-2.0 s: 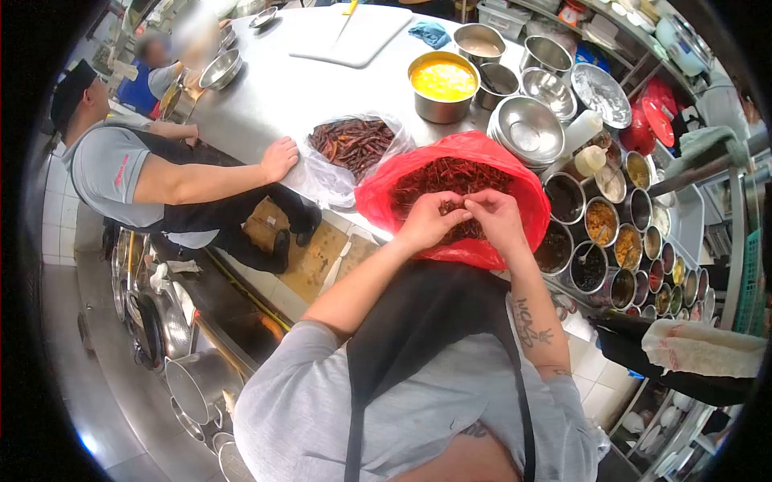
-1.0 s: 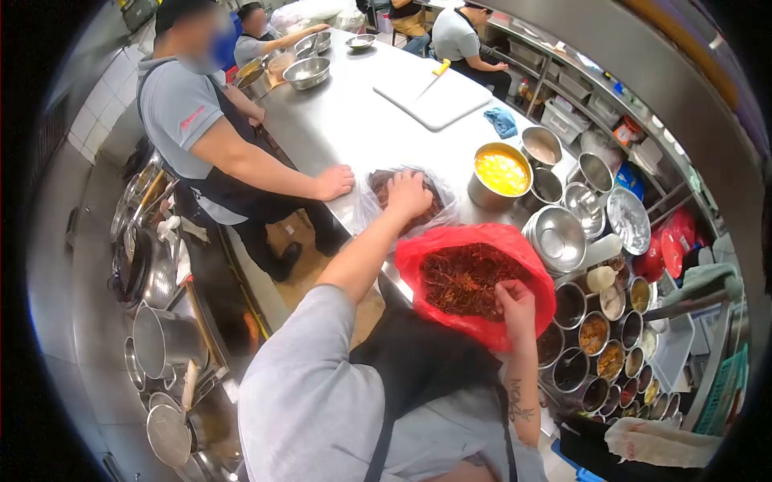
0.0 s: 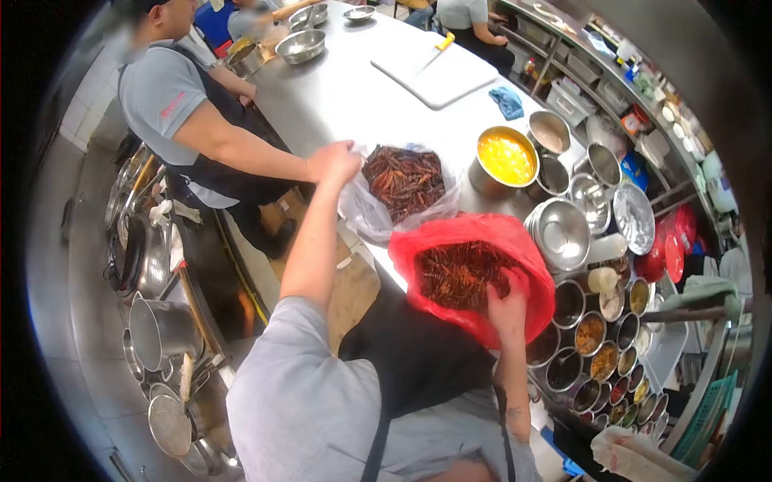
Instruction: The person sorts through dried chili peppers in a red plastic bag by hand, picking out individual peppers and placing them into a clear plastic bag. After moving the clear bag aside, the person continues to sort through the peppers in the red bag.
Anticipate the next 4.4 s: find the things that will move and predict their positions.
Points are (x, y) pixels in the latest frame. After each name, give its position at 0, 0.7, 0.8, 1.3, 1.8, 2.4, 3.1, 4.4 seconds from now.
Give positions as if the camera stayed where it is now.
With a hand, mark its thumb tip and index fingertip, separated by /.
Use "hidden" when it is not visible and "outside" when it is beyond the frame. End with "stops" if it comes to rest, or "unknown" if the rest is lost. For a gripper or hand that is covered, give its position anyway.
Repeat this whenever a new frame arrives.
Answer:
pile of dried red chilies and stems: (458, 274) (481, 281) (482, 281) (482, 288) (480, 266) stops
left hand: (353, 157)/(349, 141) (451, 304)/(481, 265) (461, 297)/(484, 257) (451, 275)/(460, 251) (467, 287)/(471, 282) (482, 302)/(485, 295) (486, 280)/(481, 285) (477, 293)/(485, 287)
right hand: (493, 287)/(506, 269) (472, 323)/(505, 275) (477, 305)/(508, 263) (516, 295)/(530, 278) (491, 294)/(494, 284) (493, 294)/(492, 296) (492, 282)/(492, 282) (486, 289)/(487, 287)

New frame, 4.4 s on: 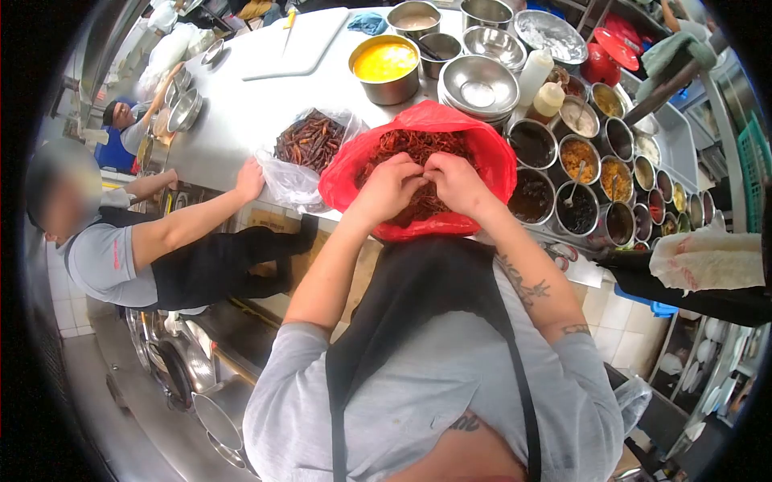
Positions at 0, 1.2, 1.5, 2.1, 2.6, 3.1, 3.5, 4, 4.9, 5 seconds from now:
small handful of dried chili peppers: (419, 176) hidden hidden hidden hidden (408, 170) (389, 180) (378, 186) (405, 165) (406, 168)
left hand: (420, 183)/(423, 174) (409, 173)/(410, 173) (402, 163)/(402, 162) (408, 156)/(413, 148) (406, 159)/(403, 152) (410, 158)/(408, 157) (378, 153)/(384, 152) (376, 159)/(384, 168) (416, 169)/(408, 166) (419, 172)/(409, 172)
right hand: (428, 175)/(430, 173) (412, 159)/(394, 116) (275, 475)/(231, 449) outside (381, 218)/(392, 216) (414, 178)/(419, 187) (421, 162)/(420, 164) (420, 191)/(421, 185) (413, 155)/(412, 160) (415, 157)/(416, 165)

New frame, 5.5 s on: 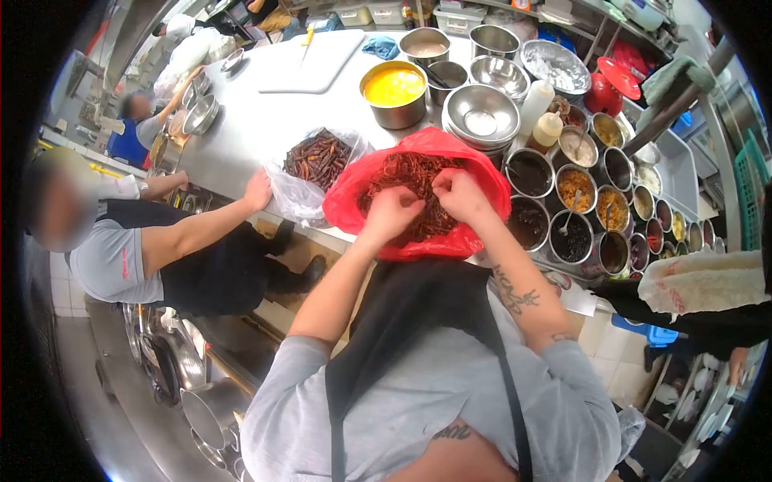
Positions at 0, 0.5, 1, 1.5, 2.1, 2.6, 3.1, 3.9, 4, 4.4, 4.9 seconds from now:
small handful of dried chili peppers: (412, 194) (418, 197) (416, 196) (412, 198) (407, 201) (405, 210) (410, 195) hidden hidden hidden hidden
left hand: (422, 204)/(414, 201) (423, 205)/(420, 196) (427, 202)/(424, 199) (429, 211)/(422, 206) (407, 175)/(411, 183) (412, 188)/(412, 195) (412, 180)/(411, 185) (391, 201)/(386, 187) (408, 207)/(408, 195) (386, 184)/(387, 173) (418, 199)/(412, 198)
right hand: (439, 191)/(436, 187) (431, 192)/(431, 189) (440, 187)/(433, 194) (442, 177)/(443, 176) (423, 194)/(424, 194) (448, 206)/(449, 195) (430, 195)/(430, 187) (426, 184)/(431, 166) (423, 191)/(424, 169) (462, 172)/(464, 171) (440, 175)/(436, 167)

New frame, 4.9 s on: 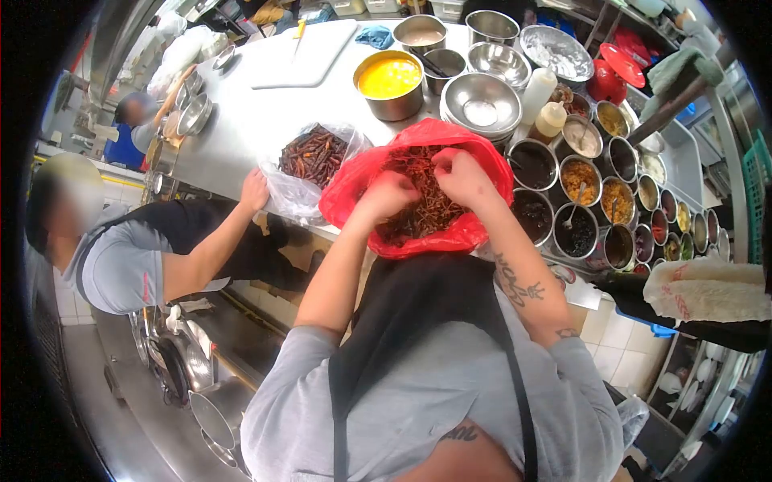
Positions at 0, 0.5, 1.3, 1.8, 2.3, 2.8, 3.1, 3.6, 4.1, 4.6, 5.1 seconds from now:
small handful of dried chili peppers: hidden (406, 188) (410, 191) (412, 192) (396, 206) (300, 146) hidden hidden hidden hidden hidden
left hand: (417, 195)/(411, 194) (404, 176)/(403, 183) (407, 162)/(413, 151) (421, 198)/(417, 196) (407, 220)/(407, 220) (311, 147)/(302, 143) (297, 113)/(261, 86) (406, 227)/(422, 188) (410, 193)/(404, 161) (406, 197)/(388, 171) (397, 181)/(389, 160)
right hand: (439, 170)/(435, 161) (416, 194)/(418, 193) (429, 175)/(428, 163) (423, 191)/(425, 188) (419, 201)/(423, 210) (422, 186)/(425, 182) (426, 183)/(429, 178) (444, 217)/(445, 166) (427, 180)/(428, 156) (442, 179)/(446, 153) (433, 176)/(431, 156)

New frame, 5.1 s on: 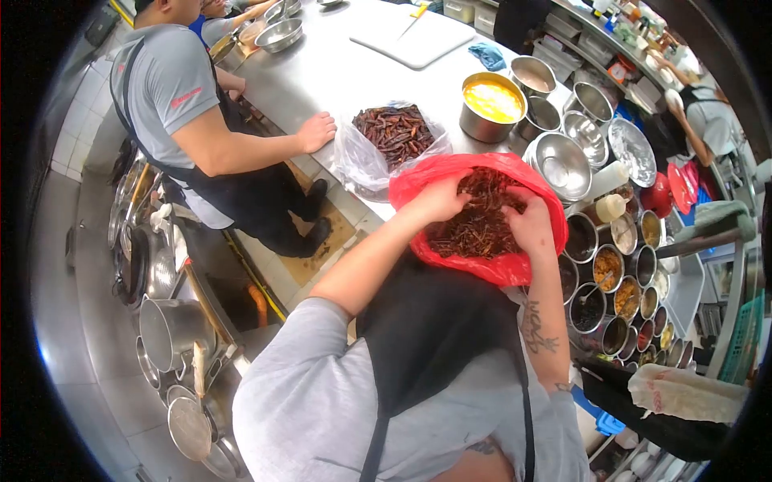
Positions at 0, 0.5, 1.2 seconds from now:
left hand: (468, 196)/(469, 174) (475, 236)/(481, 220) (478, 196)/(480, 199)
right hand: (506, 208)/(510, 191) (499, 231)/(497, 217) (483, 207)/(485, 194)

